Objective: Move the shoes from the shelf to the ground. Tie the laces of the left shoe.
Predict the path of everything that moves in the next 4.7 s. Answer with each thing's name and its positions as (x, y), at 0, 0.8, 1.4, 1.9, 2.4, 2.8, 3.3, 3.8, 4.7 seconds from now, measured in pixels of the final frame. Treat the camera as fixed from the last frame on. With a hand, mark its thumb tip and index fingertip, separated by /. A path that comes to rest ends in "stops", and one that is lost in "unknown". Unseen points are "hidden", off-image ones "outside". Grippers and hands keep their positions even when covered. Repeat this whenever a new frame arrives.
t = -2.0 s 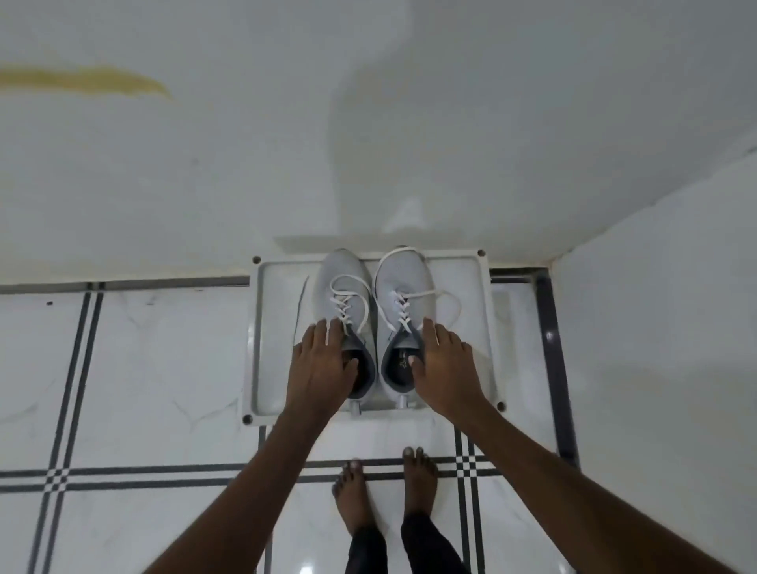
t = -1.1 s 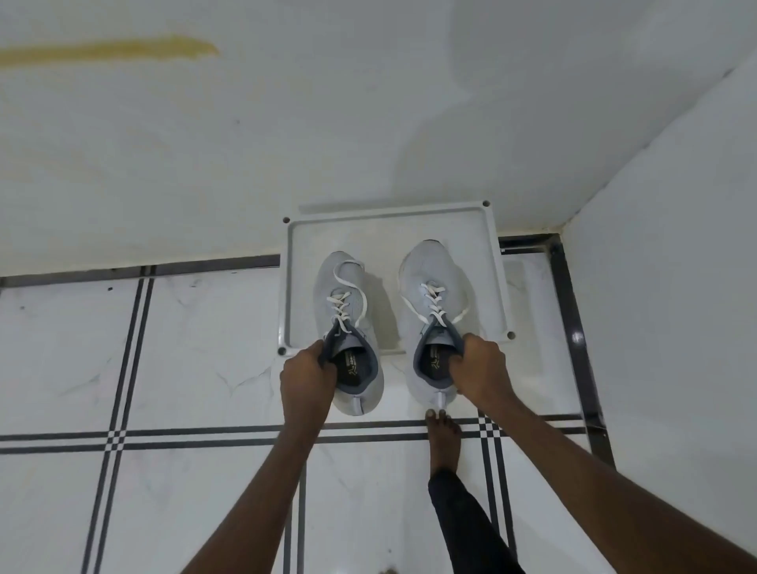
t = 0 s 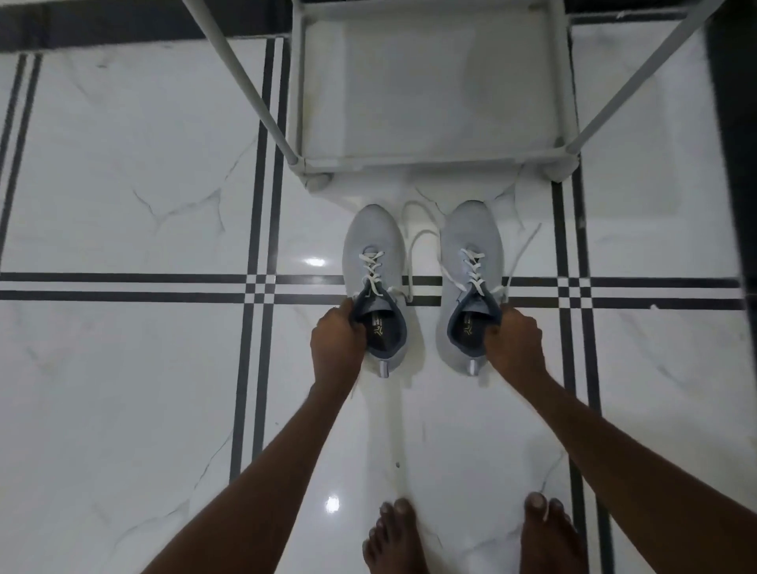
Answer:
grey sneaker with white laces: (375, 284) (363, 283) (346, 284) (346, 292) (346, 289) (345, 287) (341, 290) stops
left hand: (349, 326)/(359, 309) (343, 286)/(339, 300) (305, 287)/(305, 299) (329, 274)/(334, 280) (302, 288)/(313, 296) (321, 279)/(326, 307) (348, 248)/(357, 253) (349, 230)/(347, 253) (316, 238)/(326, 241)
right hand: (500, 327)/(500, 322) (395, 279)/(397, 288) (378, 276)/(382, 285) (387, 285)/(384, 296) (408, 279)/(401, 289) (385, 274)/(391, 294) (360, 219)/(355, 216) (351, 218)/(350, 236) (365, 219)/(373, 232)

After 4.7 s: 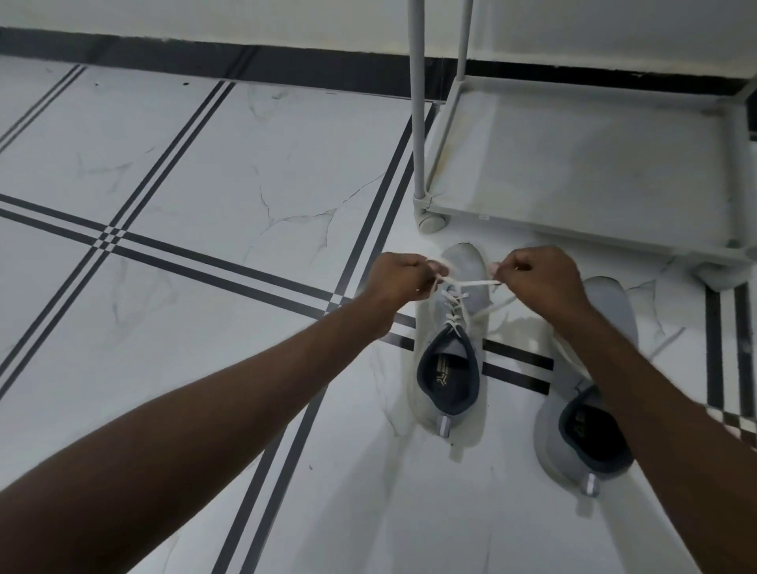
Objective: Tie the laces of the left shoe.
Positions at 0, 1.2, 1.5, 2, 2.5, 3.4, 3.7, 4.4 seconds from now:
left hand: (433, 269)/(442, 275) (400, 289)/(383, 285) (447, 321)/(448, 300) (417, 298)/(426, 300) (377, 335)/(383, 345) (387, 340)/(398, 343) (388, 327)/(396, 334) (407, 313)/(401, 326)
right hand: (493, 263)/(497, 280) (511, 300)/(499, 297) (475, 325)/(469, 316) (490, 323)/(489, 321) (530, 348)/(523, 353) (467, 339)/(468, 340) (474, 347)/(482, 350) (483, 340)/(487, 346)

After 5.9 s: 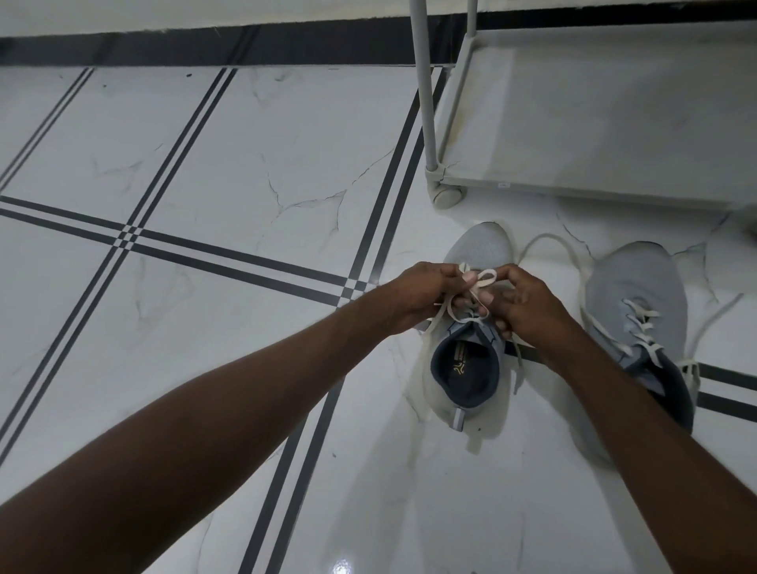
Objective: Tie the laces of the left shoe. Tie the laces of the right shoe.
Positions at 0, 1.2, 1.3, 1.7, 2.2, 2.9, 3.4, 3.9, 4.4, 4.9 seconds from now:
left hand: (473, 280)/(482, 287) (415, 309)/(406, 312) (417, 307)/(414, 306) (419, 316)/(430, 314) (410, 332)/(418, 340) (464, 332)/(452, 319) (460, 319)/(438, 314) (448, 330)/(430, 332) (567, 302)/(566, 277) (617, 344)/(606, 341)
right hand: (479, 292)/(480, 286) (532, 320)/(525, 326) (521, 315)/(523, 320) (506, 306)/(511, 309) (537, 317)/(530, 324) (485, 321)/(487, 322) (489, 331)/(485, 302) (510, 332)/(508, 329) (647, 313)/(641, 288) (688, 363)/(700, 384)

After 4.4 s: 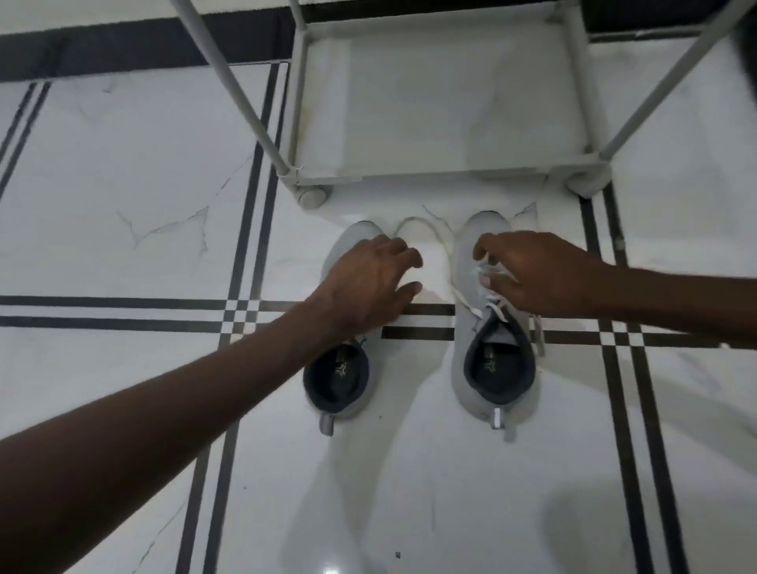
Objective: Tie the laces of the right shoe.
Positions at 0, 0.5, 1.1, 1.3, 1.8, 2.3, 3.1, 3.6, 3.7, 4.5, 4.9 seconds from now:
left hand: (417, 283)/(417, 259) (471, 309)/(464, 308) (437, 312)/(439, 301) (448, 297)/(419, 333) (477, 244)/(492, 259) (531, 254)/(511, 295) (491, 260)/(500, 253) (419, 266)/(418, 266) (421, 271)/(401, 245) (465, 296)/(468, 298) (439, 307)/(436, 314)
right hand: (482, 278)/(477, 257) (524, 313)/(534, 329) (536, 311)/(553, 321) (558, 297)/(559, 318) (529, 244)/(514, 247) (513, 250)/(508, 266) (502, 279)/(488, 276) (560, 277)/(598, 293) (559, 289)/(571, 294) (516, 300)/(515, 302) (536, 313)/(551, 317)

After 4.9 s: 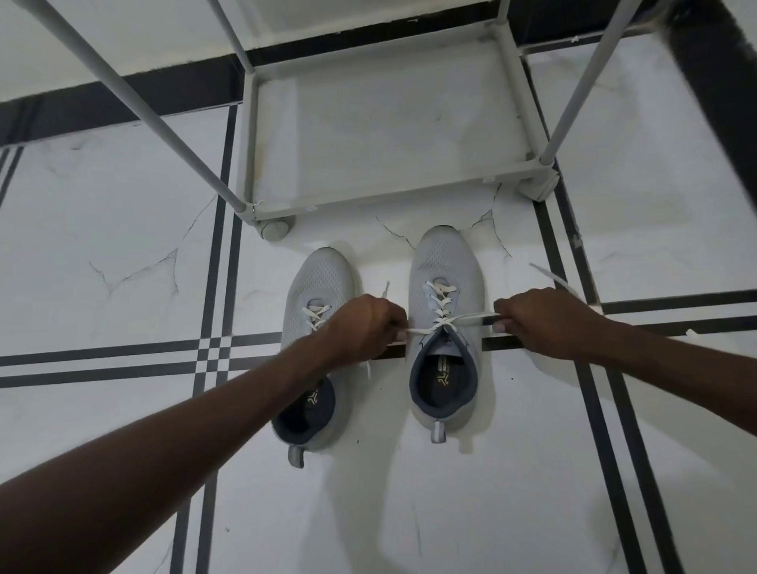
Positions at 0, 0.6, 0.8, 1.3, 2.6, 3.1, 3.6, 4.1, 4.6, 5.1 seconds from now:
left hand: (400, 327)/(399, 333) (388, 350)/(395, 358) (378, 361)/(389, 365) (401, 304)/(396, 320) (444, 293)/(452, 293) (454, 293)/(450, 306) (450, 298)/(447, 296) (405, 327)/(394, 330) (429, 332)/(428, 293) (411, 321)/(397, 325)
right hand: (497, 322)/(512, 324) (485, 332)/(479, 336) (491, 328)/(475, 327) (500, 311)/(501, 323) (456, 296)/(444, 276) (458, 301)/(460, 297) (464, 303)/(441, 301) (481, 314)/(490, 317) (471, 319)/(480, 320) (486, 311)/(486, 316)

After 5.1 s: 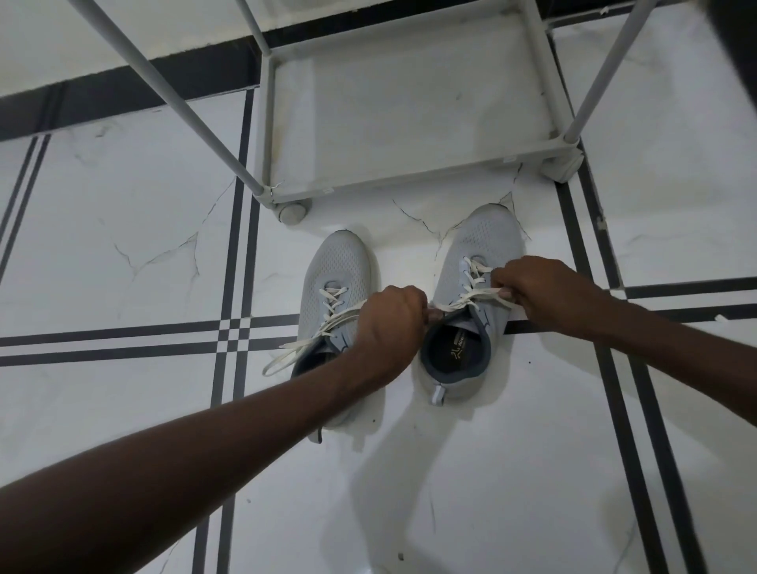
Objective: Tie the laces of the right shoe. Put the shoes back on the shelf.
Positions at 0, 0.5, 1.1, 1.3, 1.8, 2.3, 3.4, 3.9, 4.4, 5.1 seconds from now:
grey sneaker with white laces: (332, 325) (332, 325) (332, 325) (332, 325) (332, 325) (332, 324) (69, 161) hidden hidden outside
grey sneaker with white laces: (471, 298) (471, 302) (476, 300) (472, 303) (472, 306) (469, 303) (378, 140) hidden hidden outside
left hand: (428, 303)/(414, 308) (408, 325)/(405, 330) (448, 315)/(447, 298) (435, 308)/(432, 300) (435, 320)/(423, 324) (340, 365)/(309, 326) outside unknown
right hand: (506, 294)/(506, 299) (537, 289)/(520, 293) (489, 305)/(474, 290) (505, 301)/(490, 297) (506, 308)/(495, 306) (457, 362)/(489, 339) (503, 238)/(554, 269) unknown

